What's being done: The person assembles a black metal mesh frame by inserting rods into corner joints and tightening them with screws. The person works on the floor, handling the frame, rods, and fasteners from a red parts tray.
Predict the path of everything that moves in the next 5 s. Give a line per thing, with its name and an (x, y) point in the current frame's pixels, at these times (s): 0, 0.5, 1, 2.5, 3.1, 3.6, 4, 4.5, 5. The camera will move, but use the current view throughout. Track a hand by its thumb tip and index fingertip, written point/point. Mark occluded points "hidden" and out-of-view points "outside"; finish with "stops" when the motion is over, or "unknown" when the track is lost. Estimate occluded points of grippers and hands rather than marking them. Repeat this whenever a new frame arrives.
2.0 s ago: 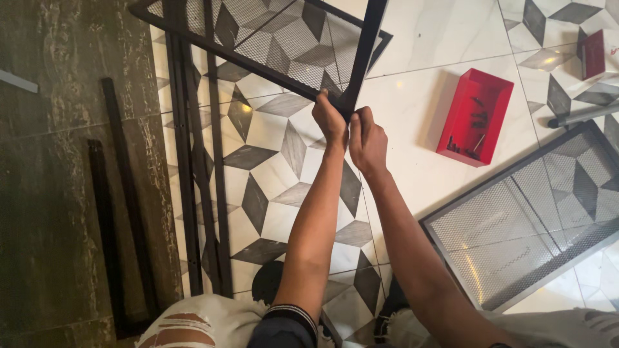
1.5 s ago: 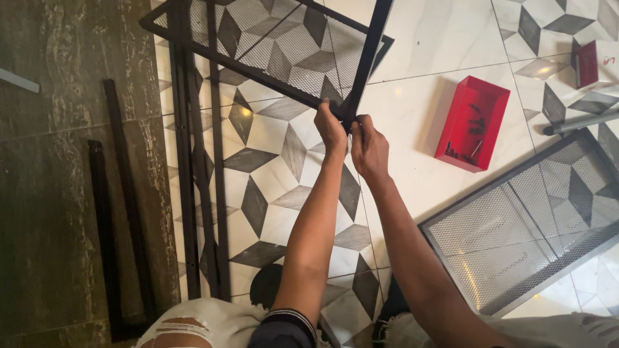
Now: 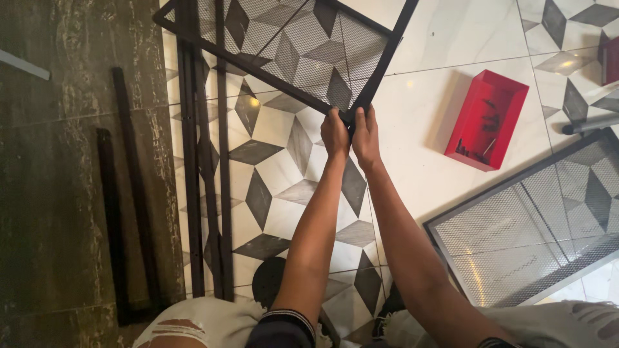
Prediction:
black mesh shelf with attached leg: (280, 31) (284, 34) (289, 37) (308, 51) (309, 57) (313, 60) (317, 57) (327, 57) (340, 64)
left hand: (333, 107)/(342, 109) (338, 109)/(342, 115) (345, 117)/(344, 127) (324, 117)/(318, 115) (325, 117)/(326, 118) (310, 107)/(309, 114) (305, 110)/(300, 113) (302, 101)/(312, 105) (303, 106)/(300, 105)
right hand: (361, 110)/(358, 100) (362, 112)/(355, 111) (364, 119)/(359, 116) (388, 122)/(411, 117) (352, 135)/(347, 140) (370, 136)/(368, 132) (386, 124)/(383, 120) (376, 113)/(392, 111) (384, 102)/(408, 104)

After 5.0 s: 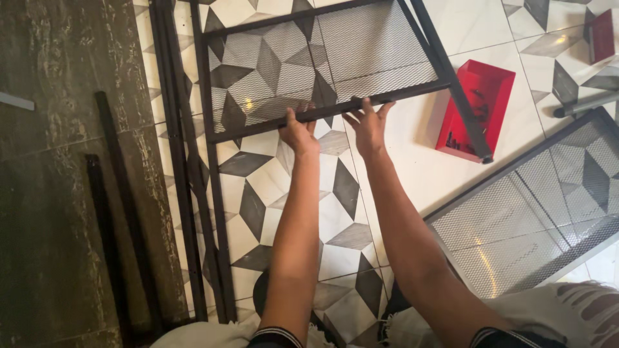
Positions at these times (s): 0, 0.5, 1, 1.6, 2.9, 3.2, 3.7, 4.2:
black mesh shelf with attached leg: (321, 66) (325, 65) (327, 63) (339, 69) (347, 47) (340, 34) (328, 27) (321, 27)
left hand: (289, 110)/(287, 110) (274, 119)/(270, 133) (297, 118)/(266, 146) (296, 100)/(267, 91) (293, 123)/(298, 126) (300, 116)/(304, 114) (298, 108)/(299, 107) (289, 106)/(291, 103)
right hand: (367, 100)/(392, 99) (354, 105)/(388, 98) (338, 111)/(384, 99) (361, 116)/(405, 103) (352, 115)/(379, 90) (350, 114)/(376, 90) (342, 112)/(369, 91) (335, 118)/(363, 95)

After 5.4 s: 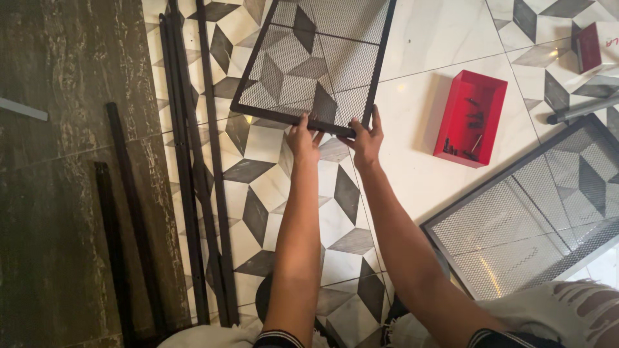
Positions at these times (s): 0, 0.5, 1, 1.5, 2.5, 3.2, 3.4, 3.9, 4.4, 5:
black mesh shelf with attached leg: (321, 35) (322, 35) (318, 36) (315, 44) (325, 59) (327, 54) (323, 56) (324, 70) (335, 92) (335, 92)
black metal rod with foot: (198, 166) (198, 166) (198, 166) (198, 166) (198, 166) (198, 166) (198, 166) (198, 166) (198, 166) (206, 197)
left hand: (303, 115)/(305, 114) (306, 116)/(310, 113) (313, 120)/(317, 121) (322, 129)/(329, 130) (295, 142)/(278, 162) (294, 146)/(277, 158) (293, 146)/(279, 156) (284, 148)/(272, 159) (241, 170)/(224, 166) (209, 191)/(199, 191)
right hand: (354, 120)/(374, 106) (353, 125)/(375, 120) (357, 124)/(376, 112) (363, 127)/(388, 121) (371, 136)/(404, 139) (363, 136)/(389, 126) (363, 136)/(388, 126) (329, 138)/(342, 124) (279, 148)/(284, 132) (263, 156)/(262, 142)

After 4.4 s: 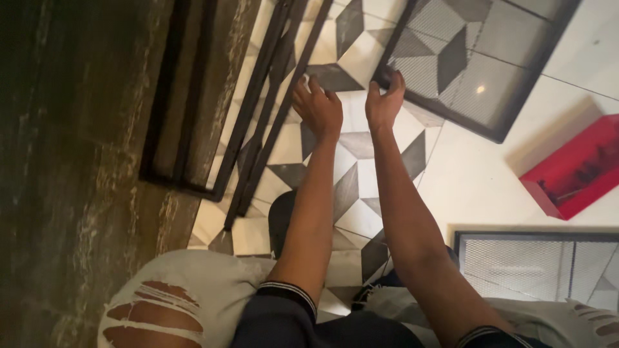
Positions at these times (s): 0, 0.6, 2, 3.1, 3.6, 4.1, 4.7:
black metal rod with foot: (274, 87) (277, 102) (297, 77) (396, 51) (437, 32) (466, 30) (475, 35)
left hand: (327, 90)/(311, 77) (281, 96)/(271, 91) (301, 58)/(295, 73) outside/(451, 13) outside outside/(498, 4) (462, 48)/(466, 57)
right hand: (375, 84)/(390, 68) (354, 85)/(362, 69) (353, 95)/(355, 83) (366, 104)/(354, 93) (401, 86)/(397, 72) (408, 81)/(405, 74) (428, 99)/(440, 80)

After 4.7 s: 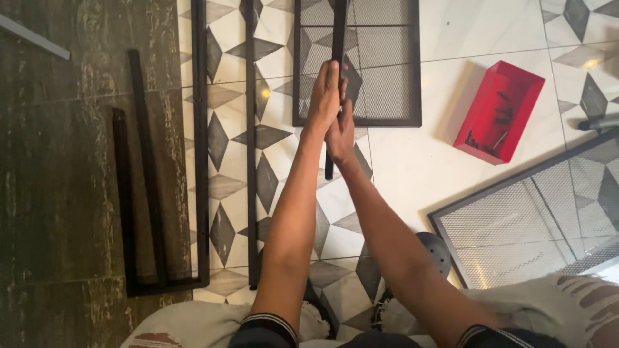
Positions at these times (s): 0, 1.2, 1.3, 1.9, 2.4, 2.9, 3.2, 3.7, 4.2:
black metal rod with foot: (338, 53) (369, 69) (371, 69) (376, 76) (394, 79) (398, 80) (393, 82) (387, 82) (377, 79)
red plastic parts tray: (499, 112) (499, 112) (499, 112) (499, 112) (498, 104) (463, 93) (461, 98) stops
left hand: (335, 64)/(345, 70) (351, 102)/(355, 99) (353, 101)/(358, 99) (364, 111)/(368, 106) (393, 114)/(394, 104) (395, 112)/(397, 103) (384, 108)/(391, 104) (367, 104)/(386, 111) (371, 103)/(376, 110)
right hand: (331, 109)/(336, 93) (362, 112)/(356, 110) (362, 113)/(356, 111) (377, 113)/(377, 110) (443, 129)/(466, 113) (428, 119)/(440, 109) (450, 118)/(447, 108) (429, 118)/(429, 111) (427, 79)/(431, 75)

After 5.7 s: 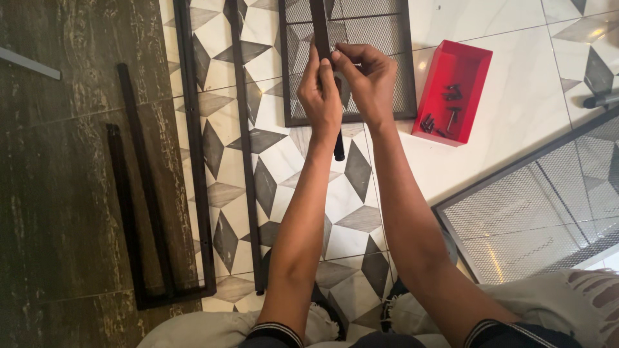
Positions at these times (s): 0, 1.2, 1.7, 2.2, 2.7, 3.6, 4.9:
black metal rod with foot: (322, 43) (339, 41) (337, 42) (326, 49) (310, 56) (299, 75) (298, 52)
small black screw: (332, 55) (349, 51) (346, 60) (342, 66) hidden hidden (314, 61)
left hand: (326, 63)/(315, 38) (339, 57)/(335, 45) (337, 60)/(335, 51) (328, 69)/(327, 61) (315, 82)/(313, 77) (306, 103)/(302, 97) (303, 78)/(300, 65)
right hand: (338, 56)/(339, 46) (353, 49)/(350, 44) (362, 46)/(362, 43) (352, 61)/(352, 54) (352, 77)/(348, 71) (329, 89)/(323, 68) (325, 59)/(325, 52)

